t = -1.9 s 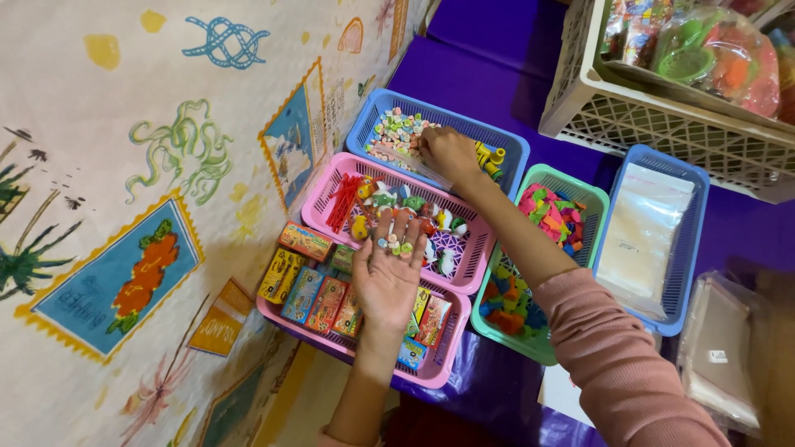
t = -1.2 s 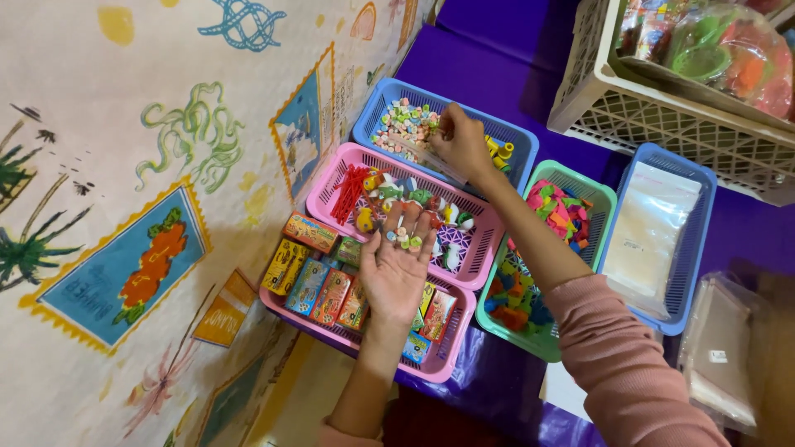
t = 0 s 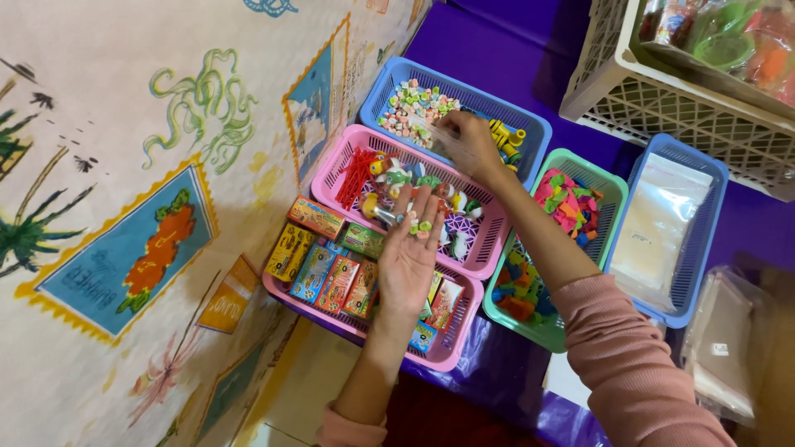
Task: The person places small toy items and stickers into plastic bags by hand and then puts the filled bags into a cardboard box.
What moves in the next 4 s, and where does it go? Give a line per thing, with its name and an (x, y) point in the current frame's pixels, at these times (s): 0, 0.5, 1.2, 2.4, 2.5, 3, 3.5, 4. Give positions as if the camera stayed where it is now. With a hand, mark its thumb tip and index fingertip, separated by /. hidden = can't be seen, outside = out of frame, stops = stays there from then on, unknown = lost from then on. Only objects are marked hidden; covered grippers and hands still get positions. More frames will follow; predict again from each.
small clear plastic bag: (417, 194) (413, 193) (412, 192) (402, 189) (403, 188) (408, 188) (418, 190) (425, 195)
handful of small pastel beads: (419, 225) (409, 224) (408, 227) (408, 223) (407, 222) (402, 223) (410, 227) (411, 228)
pinch of small pale beads: hidden hidden hidden hidden hidden (472, 155) (497, 150) (506, 159)
left hand: (403, 218)/(406, 187) (392, 221)/(395, 189) (389, 226)/(394, 192) (385, 227)/(389, 190) (384, 227)/(388, 190) (385, 228)/(392, 192) stops
right hand: (431, 135)/(434, 128) (427, 136)/(430, 126) (431, 124)/(432, 120) (440, 139)/(449, 137) (448, 133)/(453, 135) (477, 145)/(475, 139) (508, 152)/(486, 140) (516, 166)/(494, 146)

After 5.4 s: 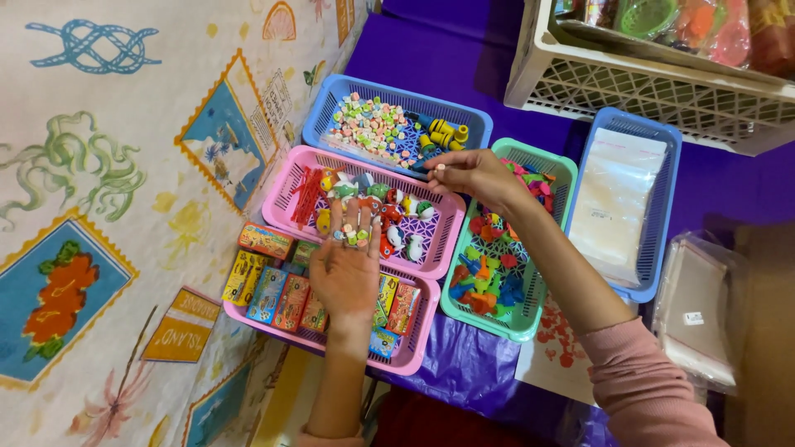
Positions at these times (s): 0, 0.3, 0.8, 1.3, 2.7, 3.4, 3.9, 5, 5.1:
small clear plastic bag: (366, 201) (365, 201) (377, 205) (389, 209) (392, 219) (388, 226) (387, 224) (392, 232) (392, 233)
handful of small pastel beads: (353, 236) (352, 236) (364, 238) (373, 243) (375, 247) (381, 252) (381, 254) (385, 262) (383, 262)
pinch of small pale beads: (439, 169) (433, 177) (435, 174) (446, 180) (446, 187) (435, 213) (427, 215) (435, 214) (435, 214)
left hand: (327, 241)/(334, 206) (326, 243)/(333, 206) (339, 234)/(353, 201) (348, 236)/(369, 206) (369, 241)/(377, 210) (377, 243)/(382, 213) (376, 244)/(383, 214) (374, 243)/(394, 219) (367, 240)/(397, 219)
right hand: (438, 174)/(427, 166) (435, 177)/(422, 164) (447, 179)/(427, 162) (452, 168)/(441, 152) (453, 185)/(442, 167) (439, 213)/(424, 201) (440, 213)/(421, 206) (440, 213)/(421, 200) (444, 213)/(426, 200)

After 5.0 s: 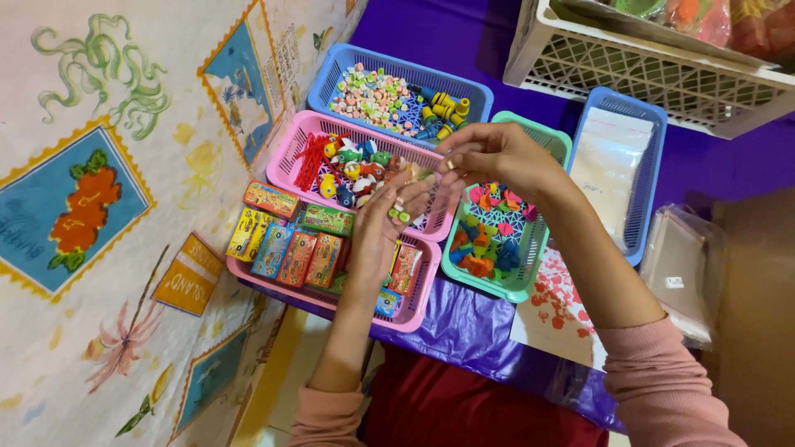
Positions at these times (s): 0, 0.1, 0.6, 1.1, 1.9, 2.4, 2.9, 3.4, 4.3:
small clear plastic bag: (407, 181) (407, 182) (402, 186) (401, 184) (387, 161) (438, 180) (491, 223) (572, 254) (643, 315)
handful of small pastel beads: (399, 211) (398, 211) (401, 215) (403, 212) (383, 194) (441, 212) (508, 257) (583, 290) (644, 342)
pinch of small pale beads: (450, 164) (449, 165) (428, 171) hidden hidden hidden hidden hidden hidden
left hand: (391, 190)/(408, 171) (385, 186)/(411, 170) (382, 187)/(412, 174) (377, 185)/(407, 174) (353, 185)/(374, 159) (416, 220)/(416, 184) (491, 256)/(489, 220) (545, 272)/(553, 257) (632, 305)/(641, 293)
right hand: (455, 162)/(437, 150) (458, 163)/(441, 151) (445, 144)/(412, 153) (441, 145)/(403, 153) (407, 214)/(395, 190) (461, 215)/(455, 206) (535, 253)/(523, 238) (610, 290)/(603, 275) (668, 343)/(675, 333)

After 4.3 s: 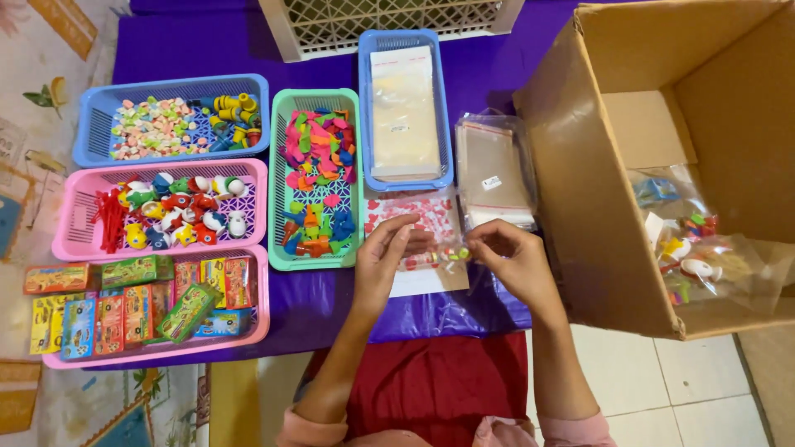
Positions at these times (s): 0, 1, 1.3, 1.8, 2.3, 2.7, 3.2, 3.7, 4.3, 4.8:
small clear plastic bag: (429, 233) (539, 243) (559, 247) (552, 240) (566, 245) (567, 245) (573, 251) (578, 251) (580, 253) (577, 248)
left hand: (404, 230)/(417, 215) (539, 261)/(555, 255) (553, 258)/(568, 252) (550, 254)/(555, 234) (562, 252)/(573, 243) (558, 251)/(573, 226) (565, 249)/(603, 220) (574, 251)/(608, 221) (575, 254)/(611, 222) (572, 248)/(606, 214)
right hand: (466, 247)/(466, 236) (554, 256)/(554, 251) (576, 253)/(578, 249) (572, 249)/(570, 244) (583, 252)/(583, 247) (579, 252)/(579, 250) (575, 255)/(572, 253) (580, 256)/(576, 256) (585, 254)/(579, 255) (587, 247)/(582, 248)

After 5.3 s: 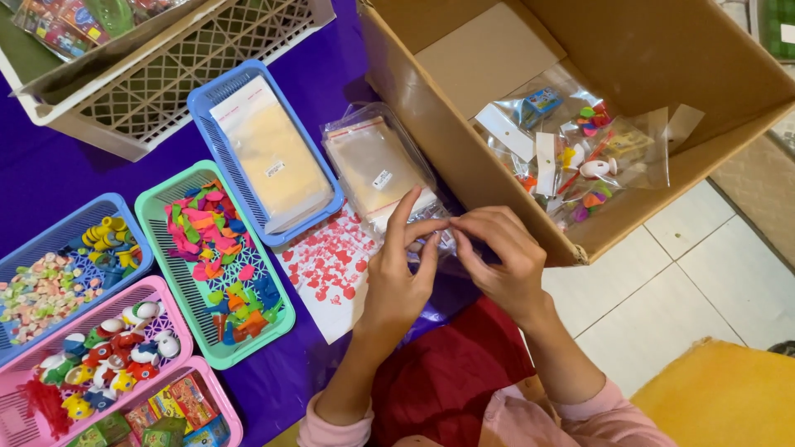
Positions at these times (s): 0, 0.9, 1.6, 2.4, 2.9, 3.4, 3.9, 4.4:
small clear plastic bag: (435, 237) (434, 241) (390, 266) (226, 340) (225, 352) (248, 344) (287, 314) (293, 309)
handful of small pastel beads: hidden hidden (366, 286) (233, 356) (232, 375) (256, 358) (278, 342) (299, 327)
left hand: (435, 236)/(417, 186) (437, 244)/(428, 196) (386, 264)/(360, 224) (191, 347)/(138, 339) (199, 360)/(153, 351) (227, 358)/(187, 347) (245, 346)/(213, 327) (265, 327)/(224, 300)
right hand: (454, 225)/(450, 225) (452, 224)/(450, 231) (438, 218)/(437, 223) (379, 229)/(377, 232) (344, 255)/(341, 251) (350, 275)/(341, 249) (335, 278)/(322, 254) (335, 282)/(327, 276)

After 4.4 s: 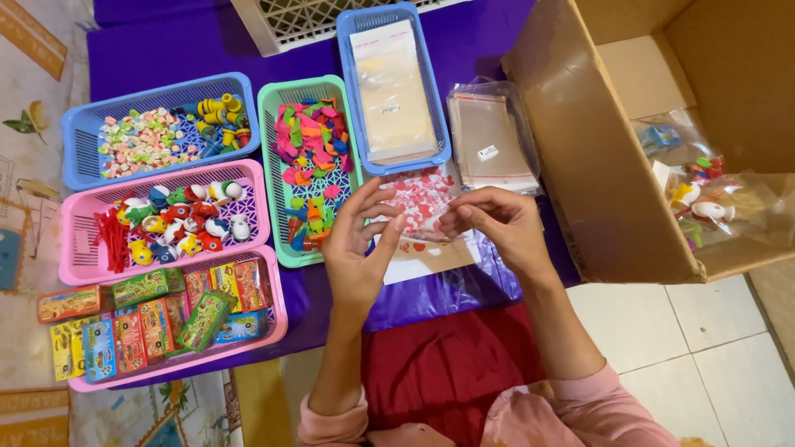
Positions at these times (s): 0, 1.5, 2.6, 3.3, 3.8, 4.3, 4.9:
small clear plastic bag: (421, 217) (434, 239) (441, 261) (440, 238) (442, 239) (439, 232) (447, 231)
handful of small pastel beads: (420, 236) (435, 259) (446, 282) (441, 254) (442, 257) (438, 246) (437, 242)
left hand: (401, 219)/(376, 180) (399, 234)/(396, 231) (402, 272)/(398, 271) (385, 228)/(384, 230) (387, 230)/(384, 234) (381, 229)/(381, 238) (368, 215)/(378, 209)
right hand: (460, 210)/(453, 203) (491, 221)/(494, 232) (497, 241)/(496, 254) (495, 211)/(489, 215) (497, 214)/(493, 217) (486, 215)/(481, 220) (498, 219)/(494, 228)

